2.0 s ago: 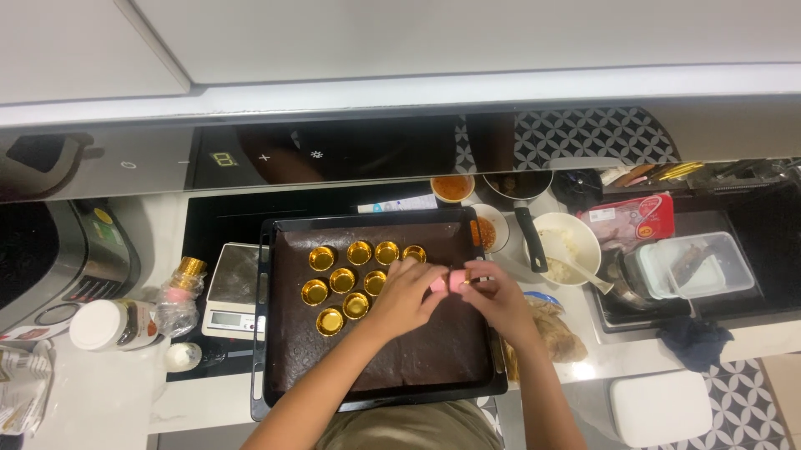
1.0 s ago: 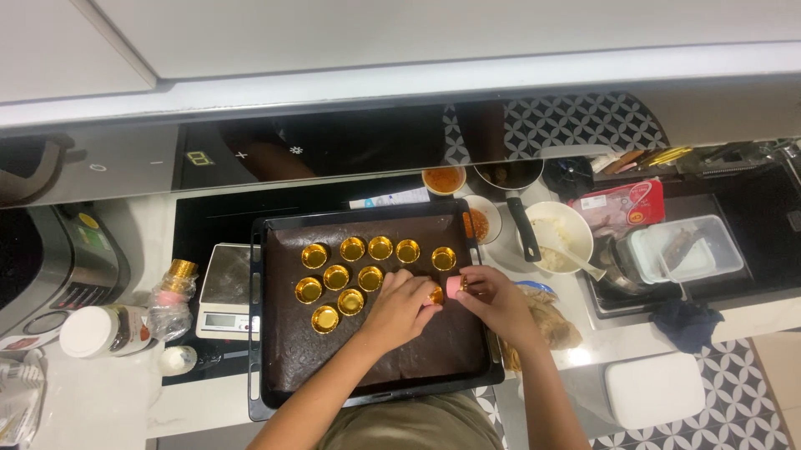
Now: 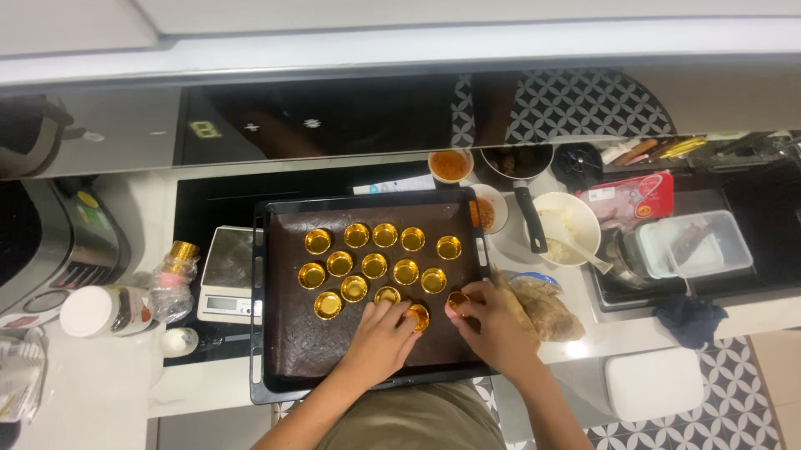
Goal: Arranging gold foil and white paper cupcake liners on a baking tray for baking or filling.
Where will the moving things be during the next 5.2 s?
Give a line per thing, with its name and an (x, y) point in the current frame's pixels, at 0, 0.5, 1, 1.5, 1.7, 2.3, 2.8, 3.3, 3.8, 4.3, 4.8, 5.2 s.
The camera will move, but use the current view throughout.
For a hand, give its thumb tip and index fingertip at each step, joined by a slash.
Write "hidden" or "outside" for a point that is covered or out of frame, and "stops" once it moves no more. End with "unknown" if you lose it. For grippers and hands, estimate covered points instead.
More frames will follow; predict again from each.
gold foil cupcake liner: (458, 302) (465, 307) (444, 316) (453, 306) stops
plastic pack of white paper liners: (179, 341) (179, 341) (170, 348) (247, 326) (333, 345) (362, 357) (365, 363) (445, 294) (594, 343) (590, 305) (585, 308) (577, 313)
small stack of white paper liners: hidden hidden hidden hidden hidden hidden hidden (304, 319) (317, 260) (334, 273) (364, 311) (382, 328)
left hand: (418, 338)/(416, 320) (284, 330)/(282, 325) (181, 357)/(163, 351) (258, 348)/(240, 345) (335, 380)/(327, 350) (353, 359)/(343, 344) (356, 358)/(346, 344) (303, 318)/(290, 308) (312, 255)/(305, 245) (326, 267)/(322, 260) (352, 302)/(350, 294) (373, 319)/(367, 302)
right hand: (453, 320)/(453, 310) (464, 324)/(462, 308) (422, 322)/(432, 312) (358, 331)/(354, 313) (368, 306)/(345, 305) (373, 326)/(366, 327) (372, 331)/(366, 333) (459, 286)/(435, 264) (575, 340)/(606, 329) (579, 295)/(603, 288) (559, 292)/(564, 287) (397, 298)/(369, 300)

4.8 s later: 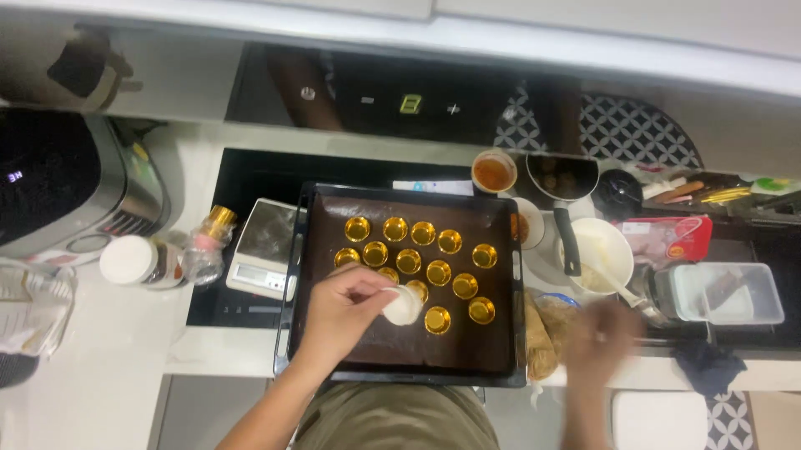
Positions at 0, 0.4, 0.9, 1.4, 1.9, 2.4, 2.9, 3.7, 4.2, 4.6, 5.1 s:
small stack of white paper liners: (402, 305) (418, 324) (424, 311) (443, 312) (442, 310) (424, 318) (423, 316) (425, 310) (425, 309) (416, 314) (403, 326)
white paper cupcake liner: hidden hidden (392, 284) (355, 232) stops
white paper cupcake liner: hidden hidden hidden hidden hidden hidden hidden (400, 303) (344, 264) (351, 263) (351, 262)
left hand: (390, 295)/(389, 287) (412, 314)/(408, 296) (382, 278)/(380, 274) (356, 230)/(338, 216) (393, 248)/(388, 243) (415, 308)/(408, 307) (417, 314)/(409, 310) (387, 297)/(387, 283) (345, 263)/(327, 254) (351, 261)/(332, 248) (351, 257)/(332, 242)
right hand: (589, 309)/(593, 305) (435, 296)/(404, 295) (436, 286)/(411, 291) (457, 288)/(432, 294) (463, 284)/(430, 287) (440, 289)/(413, 289) (429, 295)/(411, 290) (430, 292)/(414, 289) (437, 289)/(419, 290) (429, 294)/(410, 295) (422, 305)/(401, 303)

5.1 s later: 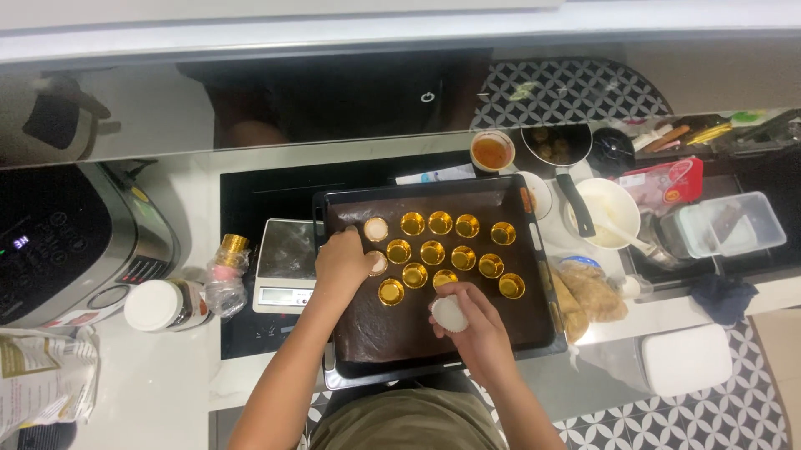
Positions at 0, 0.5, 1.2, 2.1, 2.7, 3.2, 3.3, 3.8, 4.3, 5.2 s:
small stack of white paper liners: (449, 314) (455, 341) (481, 287) (492, 274) (491, 280) (489, 283) (487, 284) (474, 301) stops
left hand: (377, 257)/(355, 245) (451, 346)/(439, 334) (390, 286)/(383, 284) (389, 295)/(372, 289) (398, 287)/(383, 290) (396, 289)/(385, 290) (400, 289)/(386, 292) (464, 298)/(456, 299) (466, 303)/(459, 294) (459, 304)/(462, 283)
right hand: (464, 290)/(442, 292) (464, 318)/(443, 318) (486, 264)/(466, 270) (497, 250)/(476, 259) (496, 257)/(475, 267) (493, 258)/(473, 270) (493, 258)/(471, 270) (478, 273)/(450, 278) (470, 282)/(449, 285) (474, 289)/(456, 288)

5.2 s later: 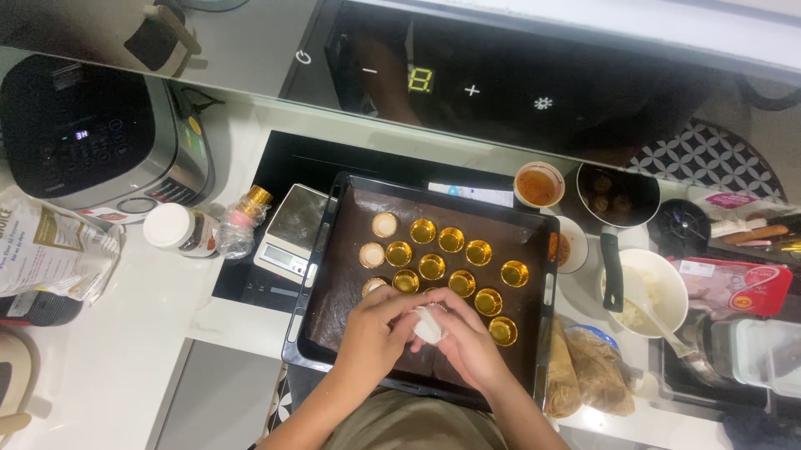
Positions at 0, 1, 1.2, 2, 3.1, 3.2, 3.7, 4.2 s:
small stack of white paper liners: (431, 325) (456, 307) (454, 308) (448, 314) (447, 316) (448, 315) (447, 320) (449, 310)
white paper cupcake liner: (422, 323) (395, 251) stops
left hand: (416, 318)/(426, 298) (400, 285)/(399, 260) (406, 285)/(400, 257) (442, 304)/(434, 300) (442, 308)/(434, 297) (437, 308)/(430, 301) (435, 314)/(434, 305) (437, 310)/(426, 303)
right hand: (439, 309)/(422, 302) (469, 296)/(451, 290) stops

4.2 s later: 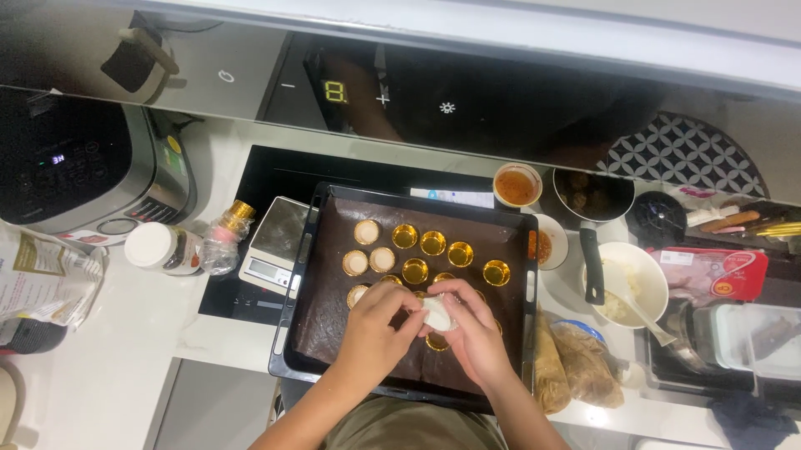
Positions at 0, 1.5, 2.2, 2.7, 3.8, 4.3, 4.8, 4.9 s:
small stack of white paper liners: (437, 312) (438, 315) (447, 312) (455, 305) (463, 302) (451, 312) (474, 304) (474, 304)
white paper cupcake liner: hidden (431, 318) (434, 321) (407, 233) stops
white paper cupcake liner: hidden hidden hidden hidden hidden (444, 312) (419, 263) (419, 265)
left hand: (424, 313)/(413, 306) (422, 310)/(420, 288) (424, 312)/(423, 305) (404, 225)/(397, 206) (424, 255)/(424, 246) (439, 303)/(436, 300) (415, 254)/(406, 240) (418, 261)/(410, 241)
right hand: (449, 297)/(433, 293) (450, 299)/(433, 293) (448, 305)/(436, 292) (465, 291)/(452, 284) (474, 290)/(461, 282) (459, 294)/(447, 286) (477, 292)/(467, 285) (477, 291)/(466, 284)

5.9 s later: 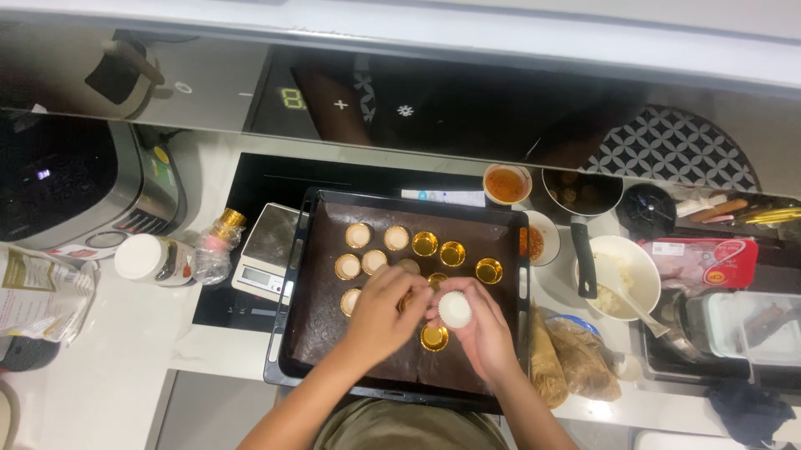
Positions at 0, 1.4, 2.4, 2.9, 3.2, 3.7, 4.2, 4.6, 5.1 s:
small stack of white paper liners: (454, 309) (456, 311) (448, 319) (438, 330) (435, 331) (439, 319) (475, 303) (474, 305) (461, 314)
white paper cupcake liner: hidden hidden hidden hidden hidden (424, 322) (411, 309) (413, 309) (419, 312)
left hand: (430, 296)/(425, 287) (378, 293)/(370, 280) (414, 314)/(406, 303) (430, 323)/(424, 316) (426, 324)/(422, 316) (418, 313)/(419, 298) (411, 306)/(403, 285) (431, 349)/(417, 313) (447, 317)/(435, 302)
right hand: (472, 287)/(445, 287) (465, 294)/(447, 294) (471, 294)/(439, 291) (450, 305)/(428, 296) (449, 307)/(430, 299) (453, 300)/(434, 296) (492, 288)/(474, 281) (490, 288)/(470, 282) (474, 298)/(458, 292)

